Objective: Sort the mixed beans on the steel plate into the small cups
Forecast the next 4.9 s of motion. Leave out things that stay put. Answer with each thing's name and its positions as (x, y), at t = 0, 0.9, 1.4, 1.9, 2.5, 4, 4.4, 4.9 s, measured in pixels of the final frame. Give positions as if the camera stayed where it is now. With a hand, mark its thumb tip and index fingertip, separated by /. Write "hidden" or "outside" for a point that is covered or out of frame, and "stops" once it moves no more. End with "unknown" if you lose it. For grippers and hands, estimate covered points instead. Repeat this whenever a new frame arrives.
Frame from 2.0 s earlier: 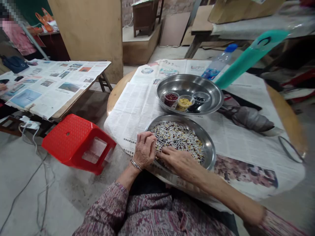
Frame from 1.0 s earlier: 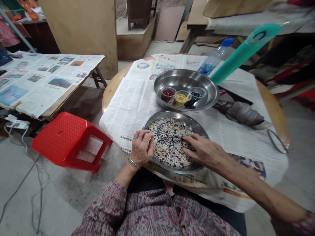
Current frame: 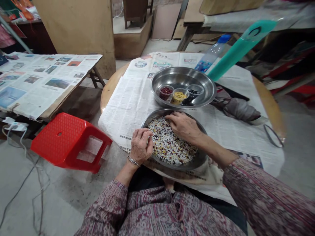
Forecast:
pile of mixed beans: (170, 141) (168, 141) (168, 141) (169, 139) (171, 135) (175, 131) (171, 131) (172, 134)
left hand: (151, 138)/(154, 136) (151, 137)/(154, 136) (151, 138)/(154, 137) (151, 137)/(154, 137) (150, 137)/(154, 136) (180, 147)/(182, 145) (184, 145)/(190, 142) (167, 152)/(169, 138)
right hand: (170, 121)/(165, 118) (168, 131)/(167, 126) (175, 132)/(170, 133) (175, 145)/(171, 147) (162, 142)/(157, 138) (204, 139)/(202, 134) (206, 138)/(203, 135) (204, 139)/(200, 135)

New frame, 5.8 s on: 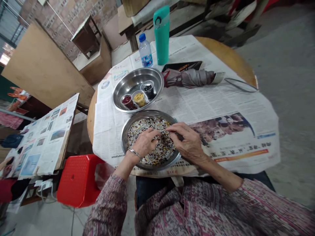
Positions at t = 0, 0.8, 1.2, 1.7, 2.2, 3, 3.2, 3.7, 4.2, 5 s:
pile of mixed beans: (150, 139) (154, 140) (149, 139) (152, 140) (152, 141) (152, 140) (150, 138) (150, 142) (148, 143) (152, 145)
left hand: (155, 139)/(160, 138) (153, 141)/(147, 130) (157, 139)/(161, 137) (149, 151)/(150, 141) (145, 134)/(148, 134) (154, 137)/(158, 138) (158, 147)/(161, 149) (140, 155)/(145, 155) (142, 155)/(141, 159) (137, 153)/(139, 155)
right hand: (172, 132)/(165, 131) (171, 133)/(165, 133) (171, 133)/(165, 133) (171, 133)/(165, 133) (171, 133)/(165, 133) (171, 133)/(166, 133) (171, 133)/(166, 134) (170, 135)/(166, 135) (163, 143)/(158, 137) (140, 135)/(140, 135)

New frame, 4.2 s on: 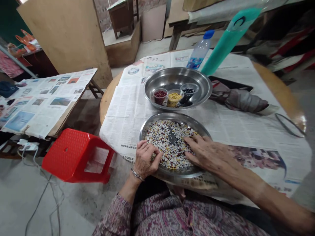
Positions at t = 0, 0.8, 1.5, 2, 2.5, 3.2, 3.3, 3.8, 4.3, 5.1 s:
left hand: (162, 152)/(159, 156) (157, 149)/(157, 152) (157, 150)/(158, 152) (156, 150)/(157, 151) (156, 149)/(157, 151) (159, 150)/(160, 149) (160, 149)/(163, 146) (183, 138)/(179, 130) (176, 164)/(179, 164) (177, 141)/(180, 140)
right hand: (186, 148)/(183, 141) (161, 132)/(159, 133) (165, 133)/(161, 131) (166, 161)/(158, 154) (172, 135)/(169, 134) (187, 146)/(179, 146) (192, 146)/(184, 146) (197, 152)/(192, 148) (197, 150)/(191, 146) (198, 150)/(192, 146)

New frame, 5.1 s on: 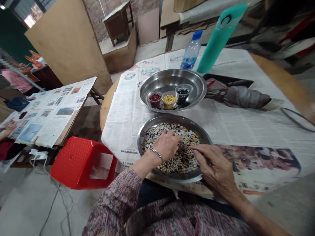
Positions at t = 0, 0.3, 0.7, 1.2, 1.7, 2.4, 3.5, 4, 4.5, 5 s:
left hand: (177, 145)/(181, 142) (163, 145)/(168, 147) (170, 152)/(173, 141) (174, 144)/(179, 145) (176, 145)/(182, 137) (163, 162)/(165, 153) (173, 134)/(176, 135) (193, 159)/(198, 155) (167, 141)/(163, 138) (185, 144)/(186, 142)
right hand: (197, 153)/(191, 150) (196, 153)/(191, 149) (197, 153)/(191, 149) (198, 152)/(192, 148) (199, 152)/(193, 145) (199, 152)/(193, 146) (199, 152)/(193, 146) (205, 153)/(194, 146) stops

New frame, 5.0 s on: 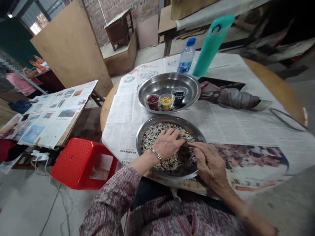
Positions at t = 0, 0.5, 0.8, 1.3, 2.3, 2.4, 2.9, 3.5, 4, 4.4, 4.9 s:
left hand: (180, 143)/(181, 142) (172, 163)/(168, 146) (172, 142)/(179, 141) (169, 144)/(173, 141) (173, 164)/(177, 152) (178, 152)/(181, 153) (187, 139)/(179, 126) (161, 152)/(164, 152) (154, 154)/(156, 155) (153, 154)/(156, 154) (151, 152)/(152, 151)
right hand: (196, 151)/(188, 145) (196, 150)/(188, 145) (195, 150)/(188, 145) (197, 150)/(188, 144) (198, 150)/(189, 143) (198, 150)/(189, 143) (200, 149)/(190, 142) (199, 150)/(190, 144) (181, 147)/(180, 141) (162, 147)/(158, 146) (152, 141)/(150, 140)

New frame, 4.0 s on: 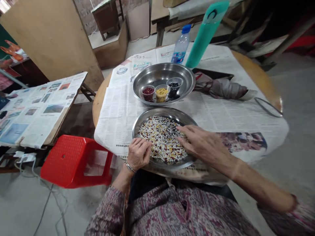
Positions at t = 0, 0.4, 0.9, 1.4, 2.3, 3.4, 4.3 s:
right hand: (177, 138)/(175, 132) (158, 139)/(154, 139) (148, 134)/(146, 132) (173, 156)/(174, 160) (154, 127)/(151, 123) (157, 156)/(154, 155) (163, 152)/(159, 150)

